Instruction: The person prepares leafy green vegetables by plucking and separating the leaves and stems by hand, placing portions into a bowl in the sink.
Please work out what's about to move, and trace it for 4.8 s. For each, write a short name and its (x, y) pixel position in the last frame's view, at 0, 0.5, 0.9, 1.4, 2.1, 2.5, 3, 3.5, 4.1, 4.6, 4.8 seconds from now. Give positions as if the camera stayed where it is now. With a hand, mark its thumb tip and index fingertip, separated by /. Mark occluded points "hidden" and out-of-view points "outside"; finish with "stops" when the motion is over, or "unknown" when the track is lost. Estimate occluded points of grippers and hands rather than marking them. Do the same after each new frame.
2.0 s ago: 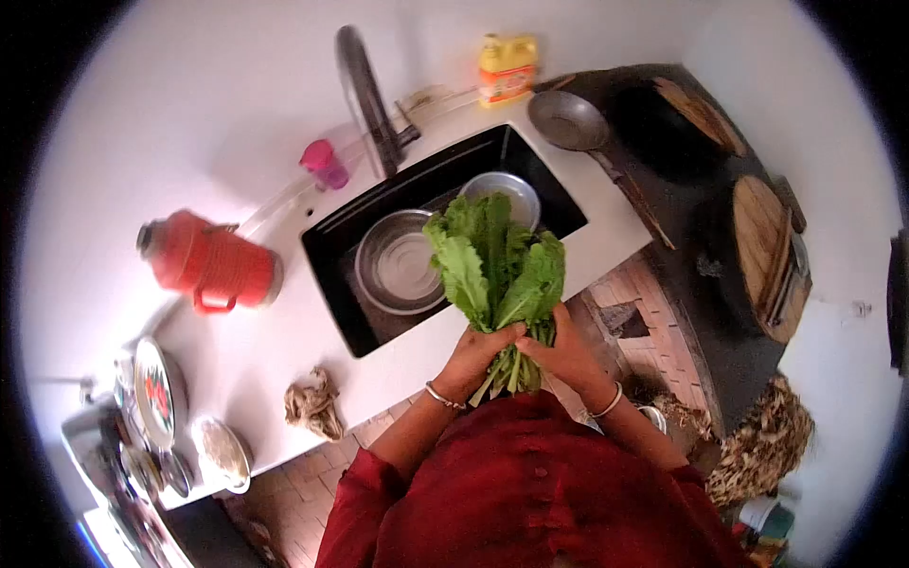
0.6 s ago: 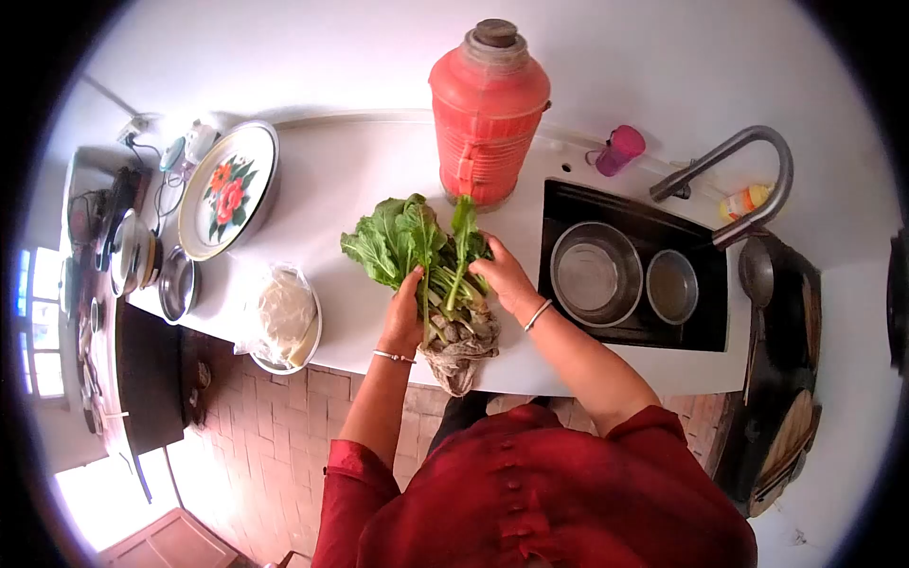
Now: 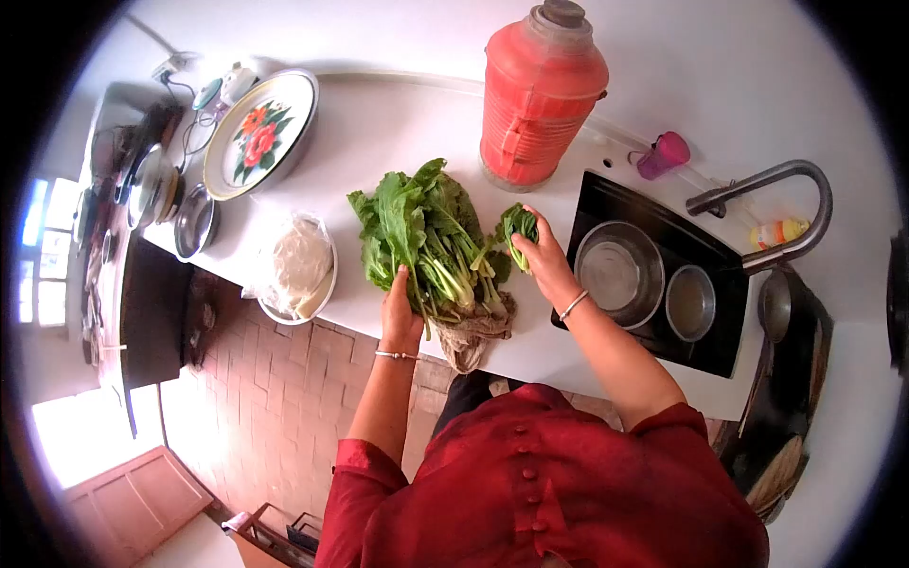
bunch of leafy greens: (423, 241) (420, 239) (420, 239) (420, 242) (416, 243) (413, 249) (408, 249) (404, 248) (414, 250) stops
left hand: (402, 267)/(413, 262) (433, 268)/(424, 256) (417, 271)/(414, 257) (431, 268)/(435, 265) (443, 288)/(444, 277) (434, 292)/(434, 285) (420, 292)/(407, 274) (429, 273)/(439, 271) (428, 293)/(429, 282) (439, 283)/(439, 282) (449, 286)/(446, 281)
right hand: (515, 235)/(521, 211) (485, 271)/(491, 249) (471, 278)/(465, 266) (493, 262)/(479, 255) (492, 246)/(482, 241) (482, 279)/(468, 251) (477, 274)/(471, 255) (461, 297)/(456, 272) (479, 284)/(479, 278) (467, 300)/(468, 289) (469, 298)/(470, 297)

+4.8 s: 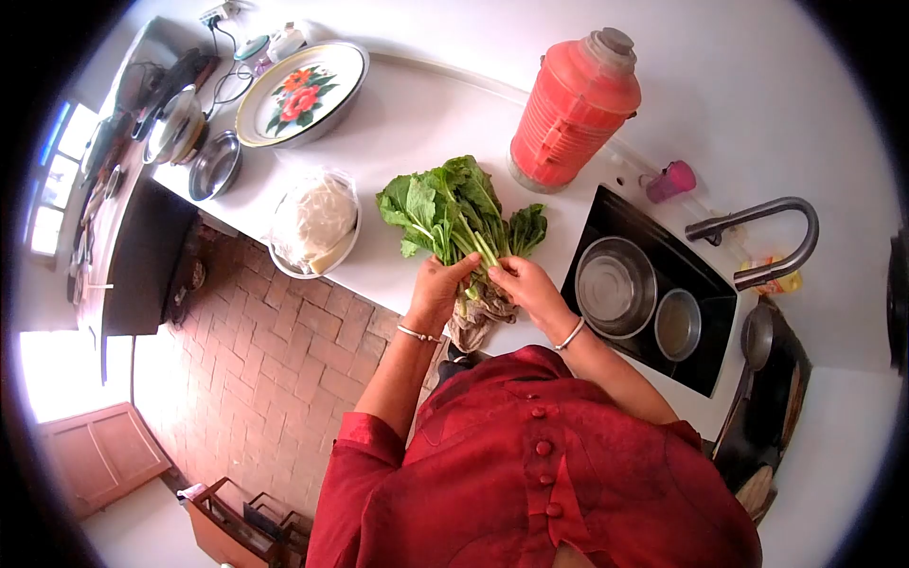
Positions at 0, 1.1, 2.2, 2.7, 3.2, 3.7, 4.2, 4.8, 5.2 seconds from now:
bunch of leafy greens: (446, 217) (451, 209) (467, 207) (468, 213) (468, 210) (470, 209) (476, 210) (470, 206) (481, 219)
left hand: (476, 257)/(472, 253) (464, 241)/(461, 242) (486, 239)/(488, 240) (477, 251)/(481, 255) (478, 245)/(482, 251) (472, 242)/(480, 247) (494, 242)/(501, 244) (503, 254)/(505, 248) (498, 259)/(503, 260)
right hand: (491, 272)/(490, 273) (497, 246)/(493, 259) (505, 257)/(498, 262) (511, 256)/(506, 257) (510, 257)/(505, 255) (525, 250)/(516, 252) (522, 253)/(516, 234) (507, 262)/(511, 260) (530, 248)/(521, 257)

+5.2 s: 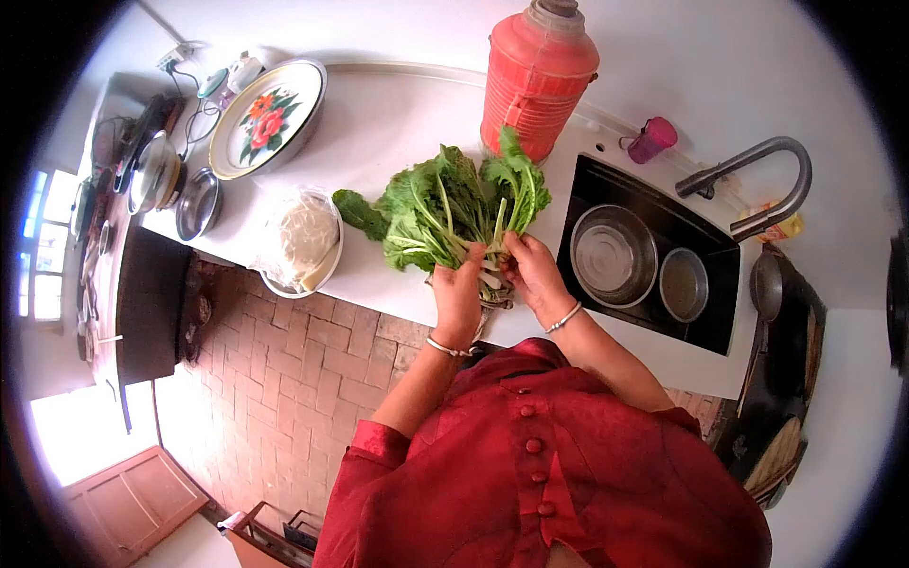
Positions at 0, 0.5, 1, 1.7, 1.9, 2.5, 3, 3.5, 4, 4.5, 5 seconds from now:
bunch of leafy greens: (454, 210) (457, 217) (450, 209) (421, 224) (442, 221) (431, 193) (473, 224) (473, 222) (472, 220) (471, 224) (464, 221)
left hand: (477, 247)/(483, 247) (471, 250)/(473, 255) (474, 247)/(474, 239) (459, 256)/(460, 260) (483, 254)/(487, 248) (487, 246)/(489, 248) (506, 276)/(503, 260) (499, 267)/(499, 257) (505, 271)/(498, 247) (498, 269)/(494, 246) (498, 271)/(495, 254)
right hand: (510, 231)/(503, 241) (507, 225)/(501, 242) (490, 248)/(491, 256) (545, 222)/(536, 230) (534, 231)/(523, 239) (514, 257)/(508, 260) (506, 295)/(500, 271) (511, 296)/(524, 273) (524, 264)/(528, 260) (525, 264)/(525, 261) (507, 267)/(512, 250)

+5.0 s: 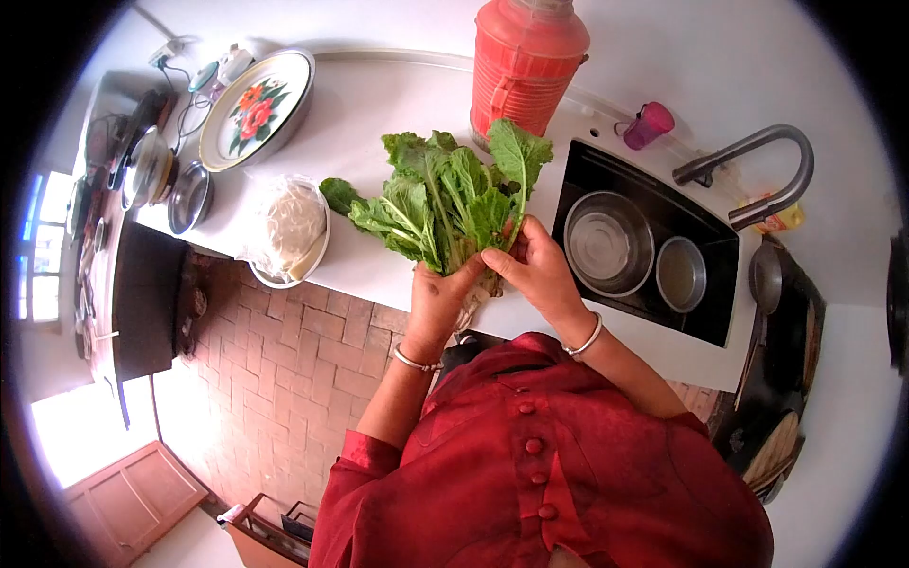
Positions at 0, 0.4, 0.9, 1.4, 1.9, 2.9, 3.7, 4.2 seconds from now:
bunch of leafy greens: (447, 206) (445, 210) (442, 209) (419, 193) (432, 191) (459, 198) (452, 209) (417, 172)
crumpled beige cloth: (476, 301) (476, 301) (476, 301) (476, 301) (476, 301) (476, 301) (458, 291) (450, 293)
left hand: (482, 258)/(479, 240) (471, 256)/(469, 242) (468, 253)/(468, 240) (432, 223)/(431, 213) (426, 214)/(426, 209) (423, 205)/(426, 203) (421, 225)/(426, 228) (396, 181)/(404, 177)
right hand: (492, 253)/(497, 235) (499, 246)/(498, 236) (493, 240)/(492, 236) (501, 248)/(493, 249) (553, 241)/(512, 240) (611, 529)/(612, 538) (488, 349)/(483, 312) (478, 307)/(473, 293)

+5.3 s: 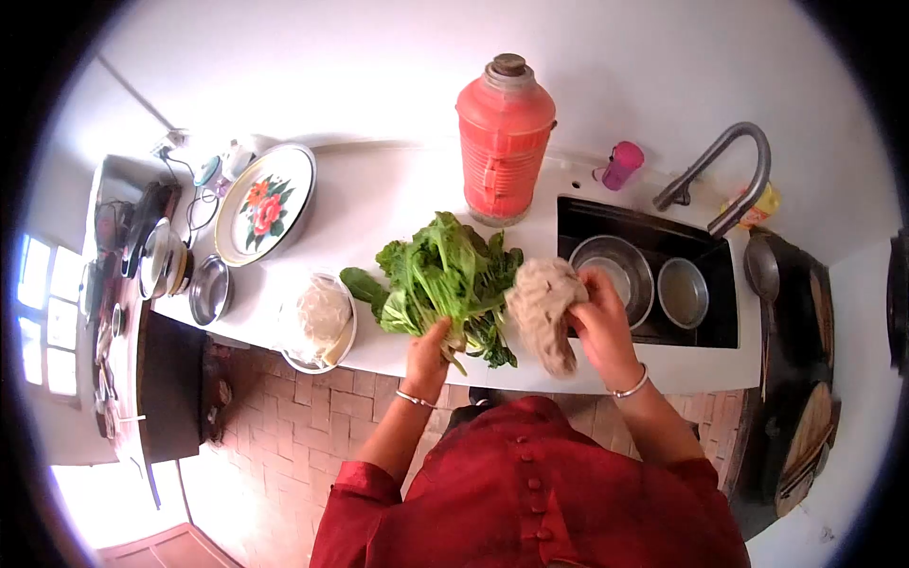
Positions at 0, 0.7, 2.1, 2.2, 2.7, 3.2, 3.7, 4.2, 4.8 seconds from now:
bunch of leafy greens: (433, 281) (436, 282) (458, 304) (458, 307) (458, 311) (458, 300) (460, 291) (425, 312) (392, 271)
crumpled beige cloth: (545, 307) (385, 199) stops
left hand: (443, 319)/(449, 319) (463, 321)/(466, 320) (459, 328)/(464, 326) (464, 326)/(468, 324) (464, 330)/(472, 329) (476, 329)/(482, 329) (501, 329)/(496, 328) (459, 315)/(460, 314) (407, 286)/(415, 284)
right hand: (571, 305)/(576, 287) (483, 325)/(491, 322) (498, 321)/(497, 329) (490, 327)/(493, 330) (493, 333)/(485, 334) (500, 337)/(501, 331) (502, 347)/(511, 345) (518, 302)/(514, 312) (524, 337)/(521, 335)

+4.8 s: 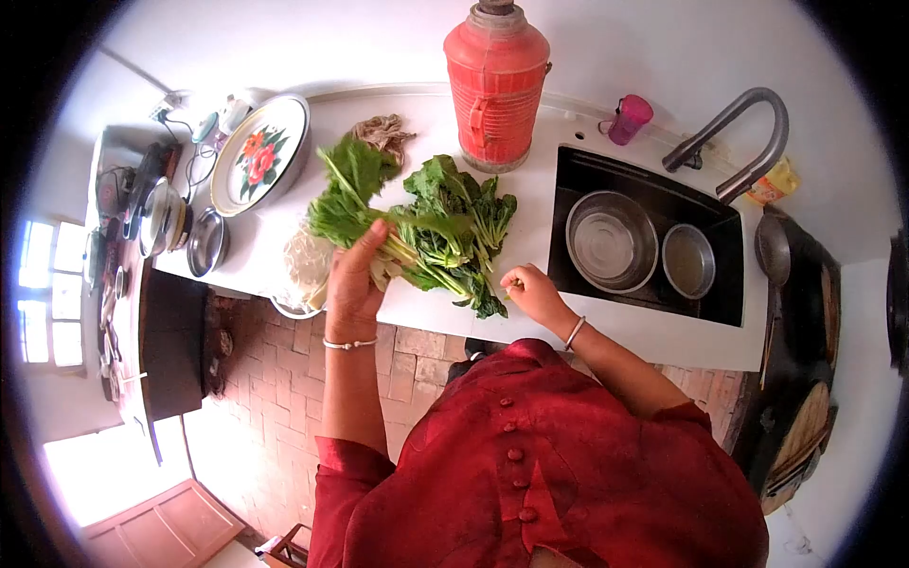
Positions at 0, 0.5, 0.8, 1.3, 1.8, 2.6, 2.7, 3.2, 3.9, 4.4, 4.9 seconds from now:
bunch of leafy greens: (362, 210) (376, 225) (393, 236) (411, 234) (416, 241) (426, 249) (426, 250) (407, 263) (427, 246) (547, 182) (654, 229)
left hand: (377, 225)/(387, 224) (411, 238)/(412, 239) (430, 255)/(435, 257) (445, 253)/(449, 254) (440, 268)/(440, 259) (453, 288)/(457, 273) (455, 292)/(455, 276) (443, 294)/(440, 279) (455, 297)/(451, 280) (558, 282)/(561, 260) (638, 266)/(638, 253)
right hand: (511, 287)/(508, 285) (472, 253)/(471, 254) (457, 252)/(469, 251) (465, 273)/(468, 275) (478, 268)/(475, 271) (475, 303)/(482, 299) (476, 305)/(485, 300) (506, 280)/(501, 288) (482, 323)/(492, 320) (590, 333)/(592, 337) (643, 356)/(638, 360)

